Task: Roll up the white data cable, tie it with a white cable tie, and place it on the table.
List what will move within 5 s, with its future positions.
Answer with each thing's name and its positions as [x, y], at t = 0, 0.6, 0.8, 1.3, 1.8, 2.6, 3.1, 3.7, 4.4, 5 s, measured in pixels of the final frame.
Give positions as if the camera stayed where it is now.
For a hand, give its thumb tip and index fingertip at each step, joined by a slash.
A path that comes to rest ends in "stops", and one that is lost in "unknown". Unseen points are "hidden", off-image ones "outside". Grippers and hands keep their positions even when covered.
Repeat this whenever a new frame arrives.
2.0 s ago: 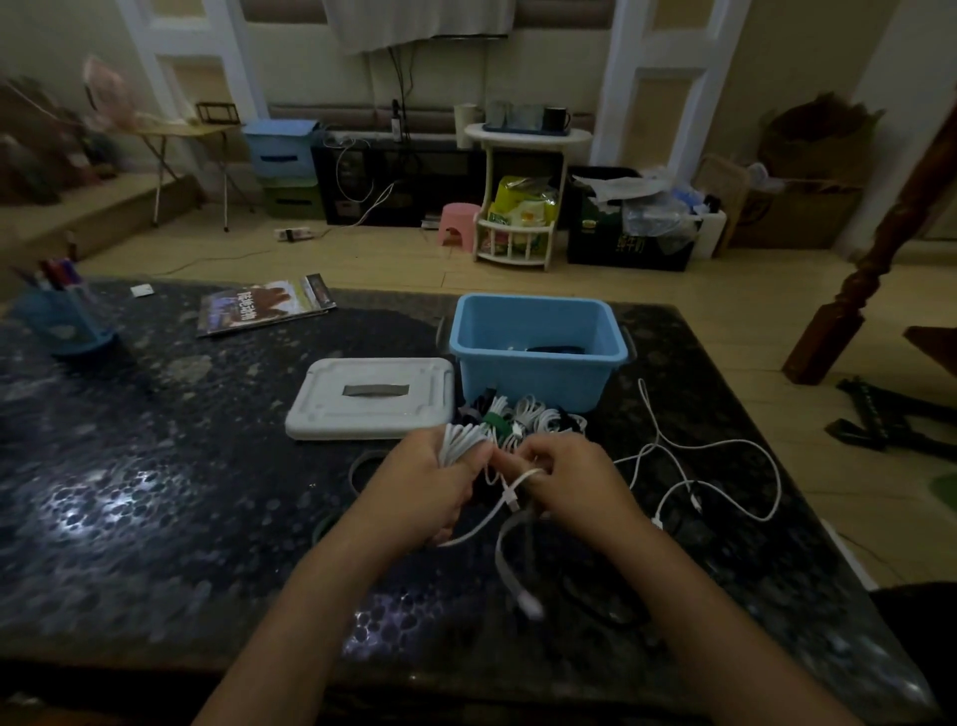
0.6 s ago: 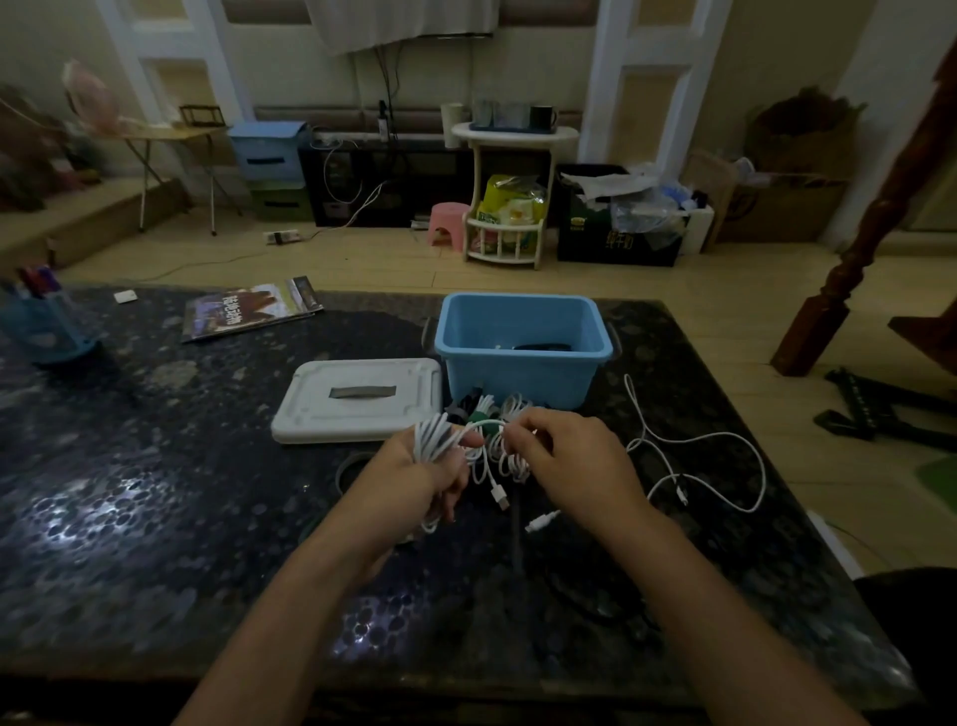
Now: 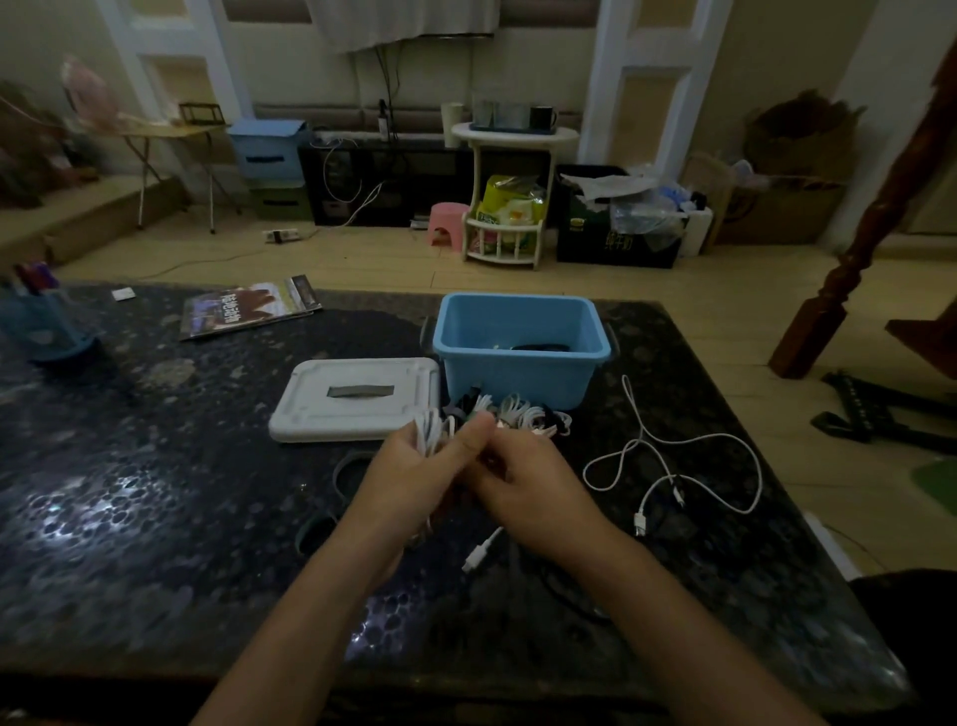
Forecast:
white data cable: [434, 437] [379, 414] [375, 411] [415, 434] [460, 463] [462, 464] [476, 488] [475, 478] [370, 488] [224, 476]
white cable tie: hidden hidden hidden hidden hidden hidden [378, 510] [378, 510] [378, 510] [337, 512]
left hand: [487, 414]/[479, 439] [404, 396]/[415, 416] [401, 387]/[422, 413] [459, 421]/[486, 443] [485, 460]/[468, 491] [476, 493]/[456, 460] [492, 482]/[480, 458] [509, 513]/[506, 493] [399, 490]/[395, 477] [261, 478]/[237, 494]
right hand: [450, 454]/[444, 469] [430, 489]/[432, 498] [419, 510]/[432, 532] [458, 509]/[470, 523] [487, 454]/[497, 456] [481, 450]/[466, 449] [475, 464]/[491, 468] [476, 442]/[469, 461] [371, 465]/[356, 456] [350, 519]/[366, 501]

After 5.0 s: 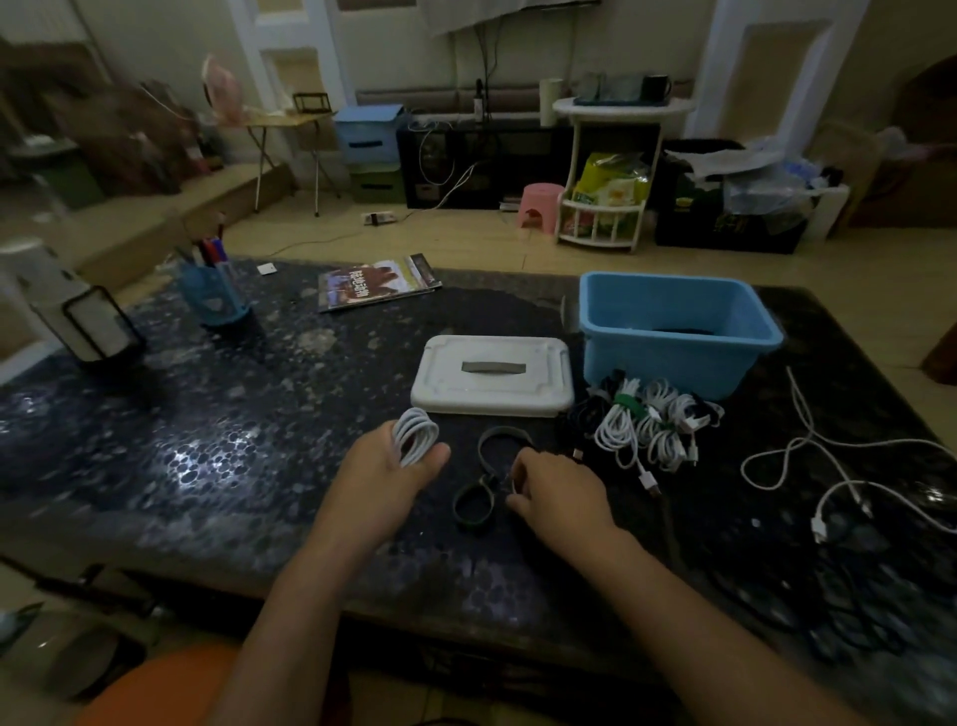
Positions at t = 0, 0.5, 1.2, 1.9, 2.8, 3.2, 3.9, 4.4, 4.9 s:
white data cable: [414, 437] [452, 414] [696, 410] [692, 398] [686, 432] [706, 489] [721, 494] [718, 509] [696, 509]
white cable tie: [514, 482] [579, 498] [757, 417] [758, 415] [740, 441] [751, 482] [772, 447] [781, 444] [770, 449]
left hand: [444, 442]/[427, 455] [484, 415]/[475, 426] [720, 473]/[747, 460] [677, 375]/[688, 419] [671, 387]/[661, 423] [724, 447]/[710, 474] [723, 445]/[712, 466] [726, 480]/[726, 497] [731, 473]/[677, 459]
right hand: [503, 491]/[517, 475] [570, 430]/[564, 447] [688, 427]/[683, 431] [677, 421]/[704, 407] [668, 465]/[667, 438] [699, 481]/[682, 463] [698, 447]/[694, 432] [703, 431]/[711, 426] [690, 437]/[694, 428]

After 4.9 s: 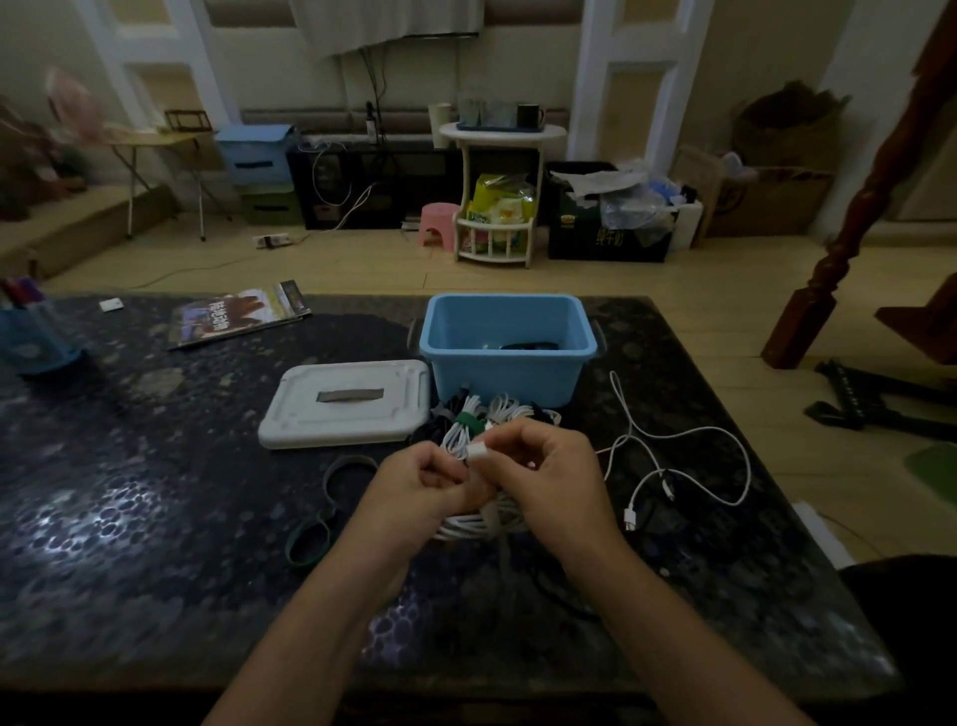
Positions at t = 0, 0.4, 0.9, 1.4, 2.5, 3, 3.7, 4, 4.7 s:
white data cable: [478, 522] [476, 529] [451, 509] [444, 493] [474, 482] [481, 476] [469, 482] stops
white cable tie: [481, 467] [486, 481] [444, 459] [432, 456] [450, 457] [454, 451] [444, 466] [440, 453] [449, 468]
left hand: [502, 485]/[472, 476] [489, 496]/[492, 513] [465, 477]/[471, 491] [450, 469]/[446, 482] [462, 451]/[458, 476] [467, 449]/[448, 487] [457, 440]/[450, 466] [450, 441]/[443, 491] [456, 456]/[450, 488]
right hand: [474, 454]/[474, 446] [478, 465]/[470, 456] [451, 501]/[450, 423] [452, 504]/[444, 464] [448, 502]/[463, 478] [452, 495]/[485, 490] [439, 501]/[457, 456] [445, 495]/[459, 455] [463, 504]/[466, 460]

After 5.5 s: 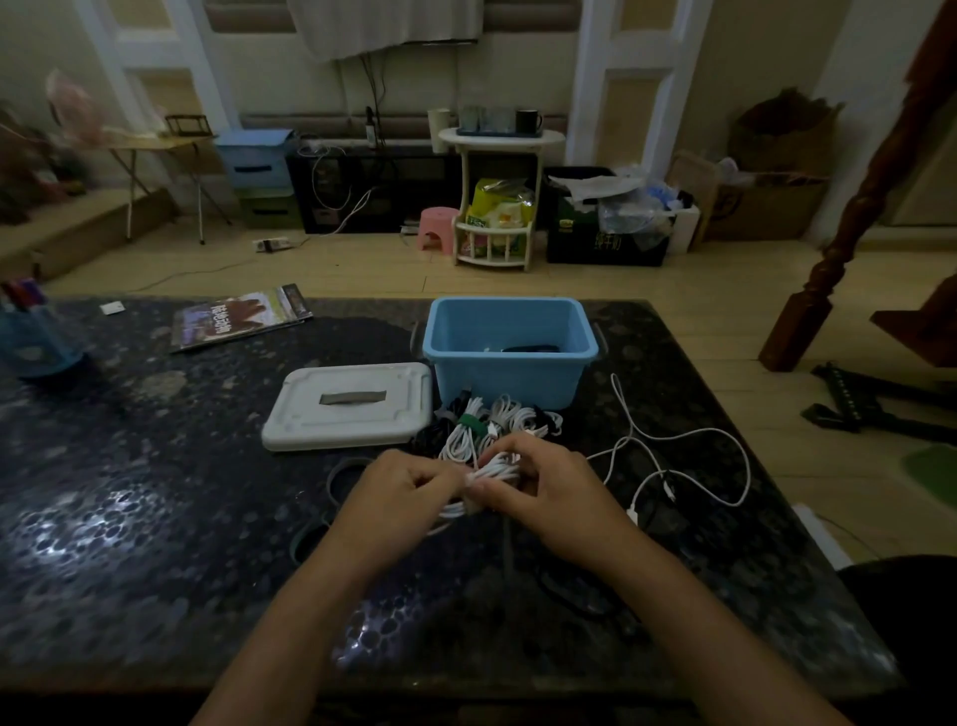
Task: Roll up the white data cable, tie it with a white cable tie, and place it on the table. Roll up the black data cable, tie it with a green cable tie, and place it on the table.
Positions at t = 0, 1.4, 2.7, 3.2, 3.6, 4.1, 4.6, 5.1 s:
white data cable: [486, 477] [465, 480] [438, 521] stops
white cable tie: [468, 479] [463, 478] [439, 512] stops
black data cable: [576, 596] [576, 596] [590, 618] [606, 592] [590, 517] [600, 512] [559, 561] [526, 525]
left hand: [465, 467]/[477, 504] [454, 469]/[449, 479] [445, 491]/[450, 467] [493, 490]/[493, 455] [557, 526]/[554, 487] [569, 573]/[567, 522] [439, 452]/[453, 454] [432, 476]/[433, 471]
right hand: [470, 485]/[478, 464] [468, 485]/[483, 448] [585, 621]/[576, 544] [600, 467]/[592, 461] [568, 376]/[560, 357] [652, 386]/[655, 369] [626, 454]/[620, 464] [606, 556]/[594, 546]

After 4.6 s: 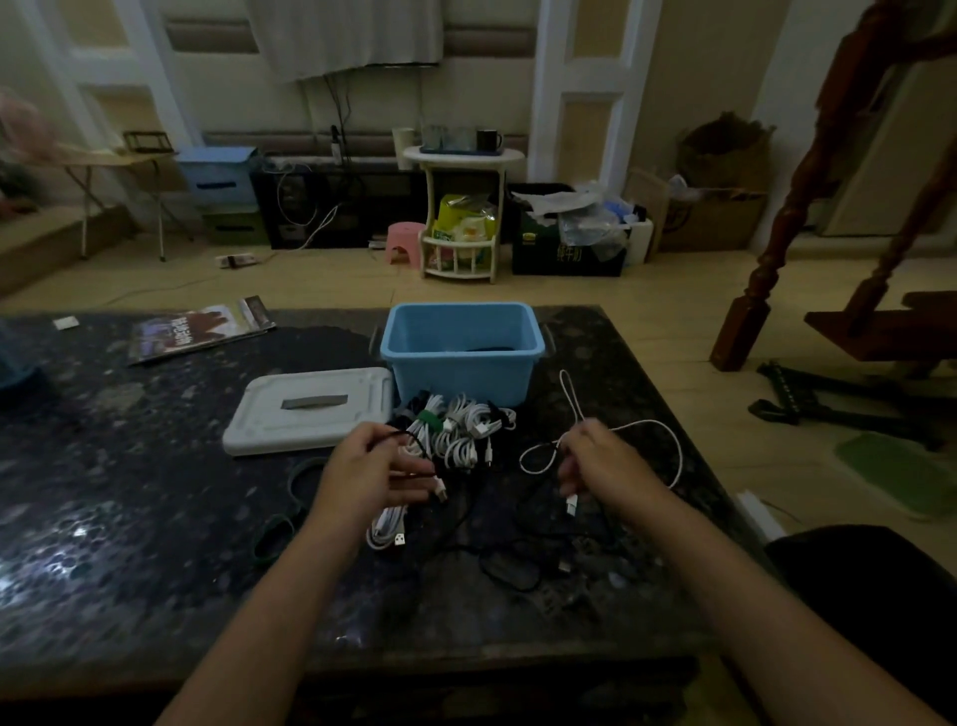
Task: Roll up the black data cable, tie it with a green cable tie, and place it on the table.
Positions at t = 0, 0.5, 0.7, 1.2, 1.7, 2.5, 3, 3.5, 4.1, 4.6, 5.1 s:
black data cable: [493, 524] [468, 497] [486, 475] [398, 388] [372, 458] [305, 405] [294, 418] [327, 412] [338, 442] [338, 443] [382, 460]
left hand: [392, 442]/[405, 443] [386, 464]/[387, 460] [410, 443]/[413, 434] [436, 410]/[419, 364] [366, 397]/[361, 475] [292, 364]/[327, 397] [331, 368]/[308, 404] [351, 394]/[372, 422] [334, 380]/[367, 411] [326, 369]/[354, 379] [363, 391]/[404, 428]
right hand: [565, 437]/[561, 448] [552, 534]/[541, 526] [540, 430]/[530, 422] [440, 396]/[435, 406] [384, 454]/[385, 455] [339, 509]/[346, 503] [368, 466]/[377, 487] [354, 521]/[360, 521] [407, 487]/[429, 502] [415, 486]/[413, 501] [431, 445]/[428, 453]

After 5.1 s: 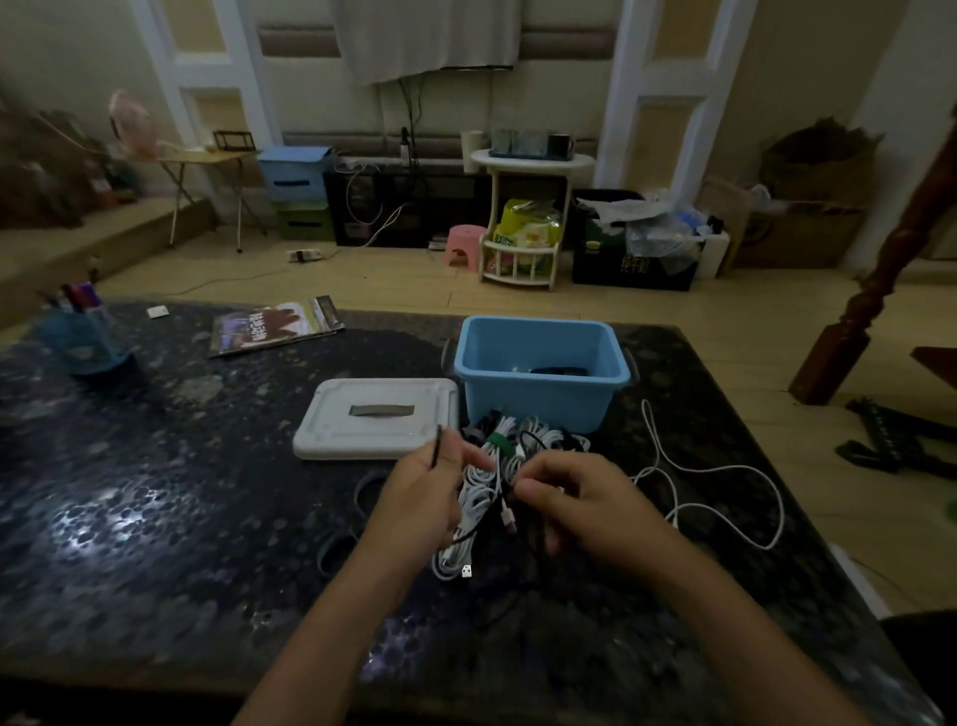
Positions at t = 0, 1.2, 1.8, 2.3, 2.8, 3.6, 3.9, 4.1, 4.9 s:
black data cable: [471, 501] [458, 457] [405, 483] [460, 493] [462, 444] [455, 443] [460, 459] [449, 450] [448, 503]
left hand: [451, 420]/[490, 463] [486, 441]/[495, 477] [385, 389]/[426, 446] [476, 466]/[459, 496] [464, 431]/[455, 482] [450, 427]/[441, 476] [484, 412]/[468, 499] [480, 420]/[491, 477] [450, 419]/[474, 486]
right hand: [517, 484]/[513, 492] [465, 501]/[458, 504] [421, 587]/[447, 623] [519, 510]/[524, 529] [542, 429]/[524, 447] [536, 440]/[519, 459] [480, 481]/[472, 495] [462, 496]/[458, 502] [503, 503]/[519, 521]

